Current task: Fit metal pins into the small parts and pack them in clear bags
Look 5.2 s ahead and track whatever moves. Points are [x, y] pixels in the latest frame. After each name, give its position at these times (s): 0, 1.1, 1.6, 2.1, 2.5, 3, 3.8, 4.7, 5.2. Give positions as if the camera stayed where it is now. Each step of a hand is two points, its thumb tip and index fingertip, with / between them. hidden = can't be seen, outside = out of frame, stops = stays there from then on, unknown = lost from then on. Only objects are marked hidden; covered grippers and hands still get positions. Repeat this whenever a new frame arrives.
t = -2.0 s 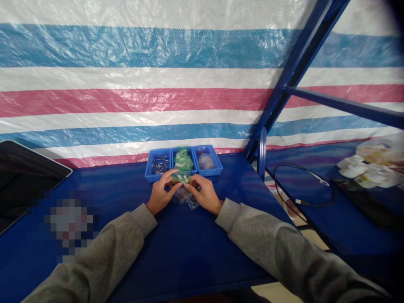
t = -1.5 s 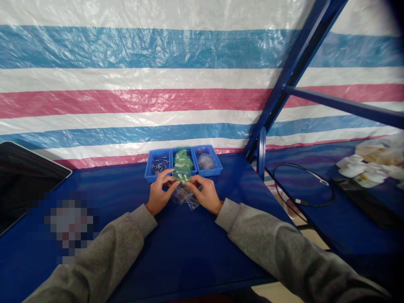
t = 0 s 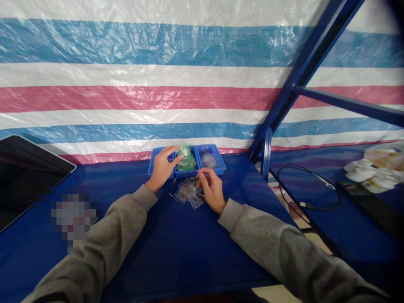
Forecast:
left hand: [182, 157]/[181, 147] [194, 161]/[197, 156] [181, 177]/[186, 175] [181, 180]/[184, 176] [185, 185]/[186, 182] stops
right hand: [201, 175]/[198, 174] [199, 176]/[194, 176] [192, 184]/[191, 182] [195, 180]/[192, 182] [195, 180]/[190, 181] [192, 184]/[188, 181] stops

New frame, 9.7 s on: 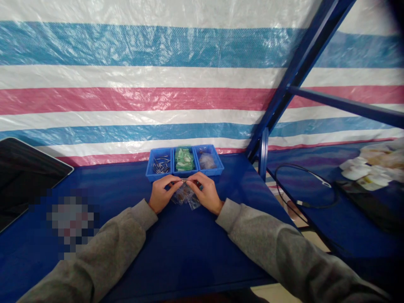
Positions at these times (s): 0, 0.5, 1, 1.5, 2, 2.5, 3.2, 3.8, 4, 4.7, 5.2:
small clear plastic bag: [185, 184] [185, 184] [184, 183] [184, 183] [204, 160] [206, 158] [206, 158] [206, 158] [206, 158] hidden hidden
right hand: [189, 182]/[187, 182] [190, 182]/[187, 183] [189, 183]/[186, 184] [189, 182]/[188, 184] [207, 163]/[205, 166] [200, 169]/[198, 169] [192, 184]/[196, 184] [192, 185]/[195, 184] [192, 184]/[194, 185] [190, 182]/[187, 183] [189, 183]/[185, 184]

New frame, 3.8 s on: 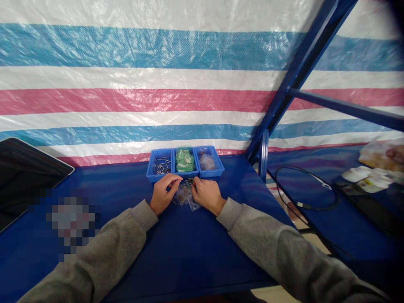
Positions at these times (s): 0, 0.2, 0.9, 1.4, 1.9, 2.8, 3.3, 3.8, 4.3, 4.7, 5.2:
left hand: [180, 183]/[183, 181] [180, 183]/[183, 181] [184, 184]/[184, 184] [182, 183]/[184, 182] [184, 185]/[185, 185] [184, 185]/[184, 186] [182, 184]/[179, 193] [182, 184]/[184, 181] [181, 184]/[182, 189] [180, 183]/[180, 191] [182, 184]/[183, 185]
right hand: [193, 186]/[196, 185] [193, 185]/[194, 186] [191, 183]/[188, 184] [190, 184]/[186, 185] [190, 183]/[189, 189] stops

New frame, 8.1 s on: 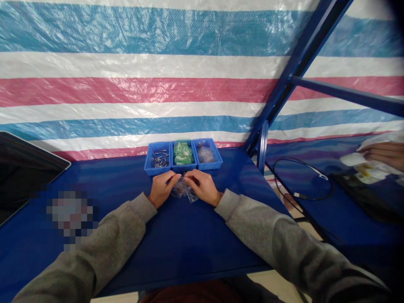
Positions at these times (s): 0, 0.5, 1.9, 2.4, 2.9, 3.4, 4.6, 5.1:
left hand: [179, 177]/[176, 185] [181, 178]/[181, 177] [178, 177]/[180, 174] [178, 178]/[180, 175] [177, 178]/[183, 171] [177, 178]/[182, 172] [179, 179]/[182, 178] [178, 179]/[182, 177]
right hand: [186, 180]/[184, 180] [188, 178]/[186, 182] [187, 178]/[189, 186] [188, 178]/[189, 186] [189, 177]/[189, 183] [185, 182]/[182, 181] [188, 179]/[186, 185] [188, 180]/[184, 182]

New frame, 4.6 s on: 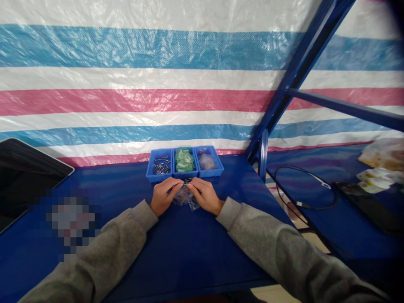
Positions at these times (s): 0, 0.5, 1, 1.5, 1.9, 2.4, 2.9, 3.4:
metal pin: [185, 183] [184, 184] [166, 170] hidden hidden hidden hidden hidden
left hand: [180, 186]/[184, 185] [180, 186]/[184, 184] [166, 172]/[166, 170] [164, 170]/[164, 168] [164, 170]/[165, 168] [168, 173]/[171, 171] [171, 178]/[175, 177] [171, 178]/[175, 177]
right hand: [189, 187]/[188, 192] [189, 187]/[186, 189] [189, 186]/[189, 192] [189, 186]/[189, 192] [189, 187]/[189, 192] [188, 189]/[189, 190] [194, 205]/[191, 190] [202, 193]/[201, 191]

